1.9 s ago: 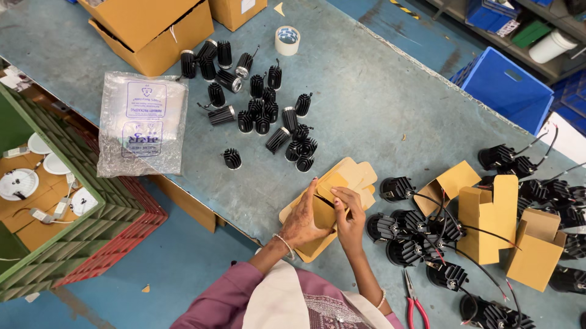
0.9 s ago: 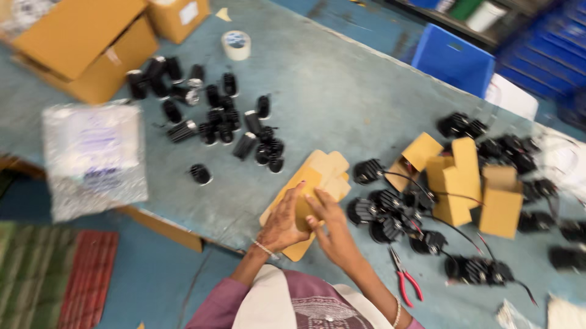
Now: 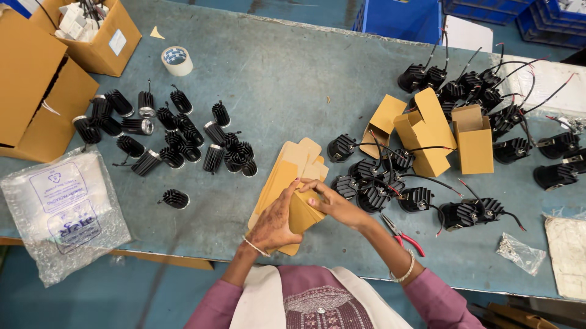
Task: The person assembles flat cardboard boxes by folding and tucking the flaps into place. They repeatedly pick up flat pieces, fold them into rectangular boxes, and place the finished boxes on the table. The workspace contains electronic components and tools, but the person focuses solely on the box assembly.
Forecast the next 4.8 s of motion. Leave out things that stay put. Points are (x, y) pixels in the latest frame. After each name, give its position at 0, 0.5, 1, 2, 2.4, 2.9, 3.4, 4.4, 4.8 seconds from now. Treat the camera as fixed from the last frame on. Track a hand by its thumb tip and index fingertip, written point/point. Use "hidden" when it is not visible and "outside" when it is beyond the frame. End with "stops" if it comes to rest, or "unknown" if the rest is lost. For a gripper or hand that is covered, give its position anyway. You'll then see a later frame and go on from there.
brown cardboard box: (304, 210) (310, 210) (349, 173) (444, 113) stops
brown cardboard box: hidden hidden (284, 191) (292, 196) (290, 186) (305, 195) (305, 203) (296, 201) (296, 212)
left hand: (302, 235)/(296, 178) (301, 239)/(305, 179) (325, 208)/(307, 167) (313, 220)/(279, 181) (283, 165)/(264, 150) (290, 184)/(283, 154) (313, 188)/(297, 163) (303, 184)/(301, 172) (292, 184)/(289, 172)
right hand: (309, 201)/(303, 193) (309, 220)/(303, 194) (373, 182)/(388, 159) (310, 199)/(314, 191) (301, 191)/(295, 182) (320, 170)/(310, 149) (321, 162)/(307, 153) (302, 167)/(302, 169) (298, 180)/(292, 173)

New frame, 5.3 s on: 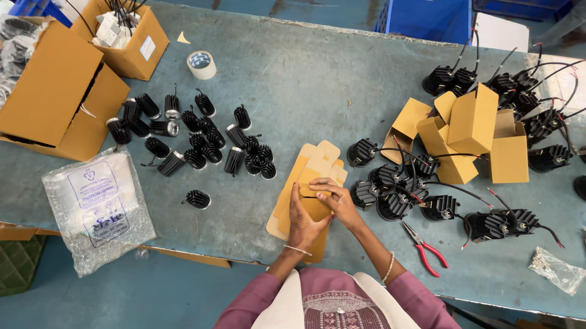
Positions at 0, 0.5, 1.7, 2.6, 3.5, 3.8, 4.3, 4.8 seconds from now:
brown cardboard box: (315, 218) (314, 213) (314, 217) (280, 179) (420, 116) (418, 130) (394, 135) (394, 135)
brown cardboard box: hidden hidden hidden (319, 217) (319, 217) (319, 217) (315, 204) (327, 209)
left hand: (332, 215)/(293, 183) (329, 215)/(295, 180) (327, 223)/(304, 189) (257, 156)/(256, 150) (324, 221)/(297, 185) (326, 219)/(296, 180) (297, 184)/(292, 177) (303, 181)/(301, 164)
right hand: (317, 195)/(310, 188) (319, 192)/(312, 184) (318, 196)/(315, 189) (336, 181)/(325, 169) (400, 132)/(446, 112) (415, 121)/(451, 101) (325, 191)/(320, 185) (327, 182)/(325, 158)

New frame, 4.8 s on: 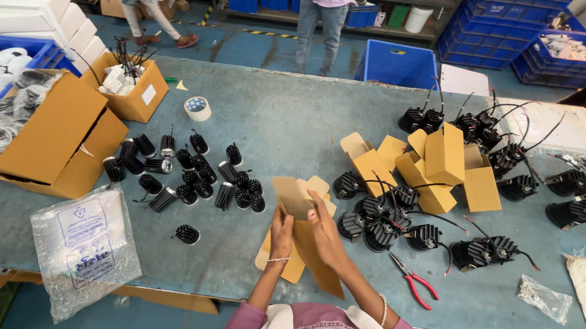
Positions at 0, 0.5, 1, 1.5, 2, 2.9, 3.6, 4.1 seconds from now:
brown cardboard box: (309, 235) (324, 247) (317, 250) (310, 254) (308, 253) (305, 256) (311, 267) (313, 275)
left hand: (290, 214)/(289, 197) (304, 209)/(307, 196) (306, 206)/(316, 212) (294, 192)/(309, 212) (293, 196)/(299, 196) (284, 209)/(291, 204) (298, 226)/(287, 212) (296, 234)/(291, 226)
right hand: (311, 211)/(310, 190) (334, 194)/(319, 201) (332, 207)/(329, 196) (321, 193)/(318, 194) (313, 198)/(307, 196) (315, 208)/(301, 204) (317, 219)/(305, 217) (336, 216)/(307, 223)

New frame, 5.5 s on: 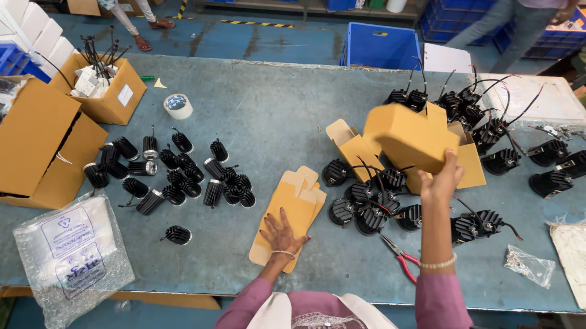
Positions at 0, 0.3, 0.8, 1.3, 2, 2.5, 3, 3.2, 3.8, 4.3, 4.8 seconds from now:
brown cardboard box: (412, 137) (404, 136) (382, 143) stops
brown cardboard box: (291, 212) (291, 212) (293, 198) (286, 218) (290, 217) (278, 198) (302, 223) (301, 231) stops
left hand: (313, 235)/(278, 201) (308, 240)/(274, 199) (312, 232)/(275, 192) (265, 190)/(260, 178) (282, 193)/(272, 170) (271, 204)/(264, 175) (276, 188)/(271, 164) (272, 196)/(275, 181) (280, 203)/(294, 208) (269, 187)/(294, 206) (274, 196)/(281, 183)
right hand: (450, 147)/(449, 151) (420, 155)/(450, 154) (321, 202)/(340, 178) (293, 223)/(289, 207) (299, 210)/(291, 183) (288, 219)/(288, 194) (320, 188)/(319, 170) (313, 190)/(304, 188) (318, 208)/(310, 183) (318, 201)/(318, 183) (308, 197)/(306, 194)

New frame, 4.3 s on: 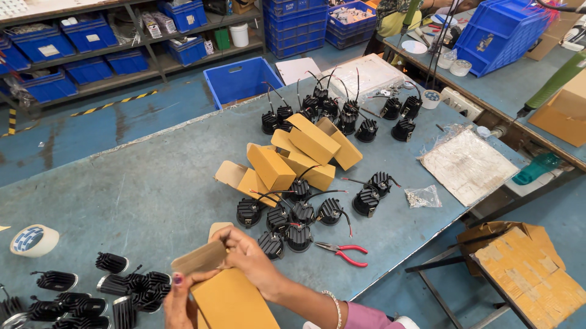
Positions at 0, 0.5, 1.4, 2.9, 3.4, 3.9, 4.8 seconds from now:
brown cardboard box: (229, 297) (224, 299) (242, 304) (261, 323) (260, 324) (305, 145) (296, 151)
brown cardboard box: hidden hidden hidden (178, 285) (178, 285) (178, 285) (191, 273)
left hand: (173, 274)/(213, 274) (181, 280)/(186, 260) (210, 289)/(180, 275) (237, 302)/(225, 298) (231, 298)/(219, 297) (252, 282)/(202, 270) (229, 285)/(182, 274)
right hand: (220, 261)/(212, 244) (203, 267)/(203, 263) (227, 261)/(214, 259) (257, 263)/(246, 263) (251, 268)/(242, 274) (341, 137)/(330, 144) (231, 263)/(225, 252)

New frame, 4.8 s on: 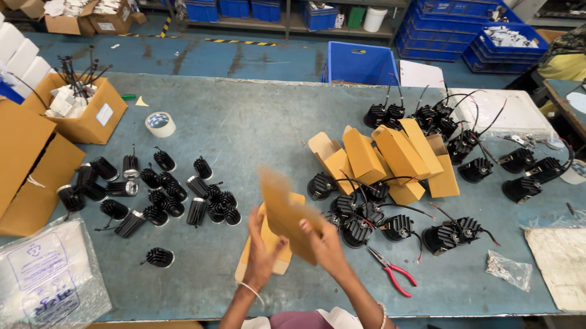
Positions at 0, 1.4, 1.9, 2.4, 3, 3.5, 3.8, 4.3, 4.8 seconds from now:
brown cardboard box: (291, 215) (277, 281) (293, 284) (288, 291) stops
left hand: (290, 240)/(257, 209) (296, 223)/(296, 211) (312, 221)/(314, 218) (307, 217)/(316, 226) (301, 211)/(309, 218) (297, 225)/(284, 219) (302, 226)/(304, 216) (294, 233)/(303, 221) (294, 241)/(300, 231)
right hand: (301, 224)/(297, 211) (328, 198)/(308, 213) (338, 209)/(331, 190) (332, 211)/(330, 192) (321, 209)/(318, 208) (327, 216)/(316, 207) (335, 215)/(322, 211) (339, 217)/(324, 215) (338, 228)/(323, 227)

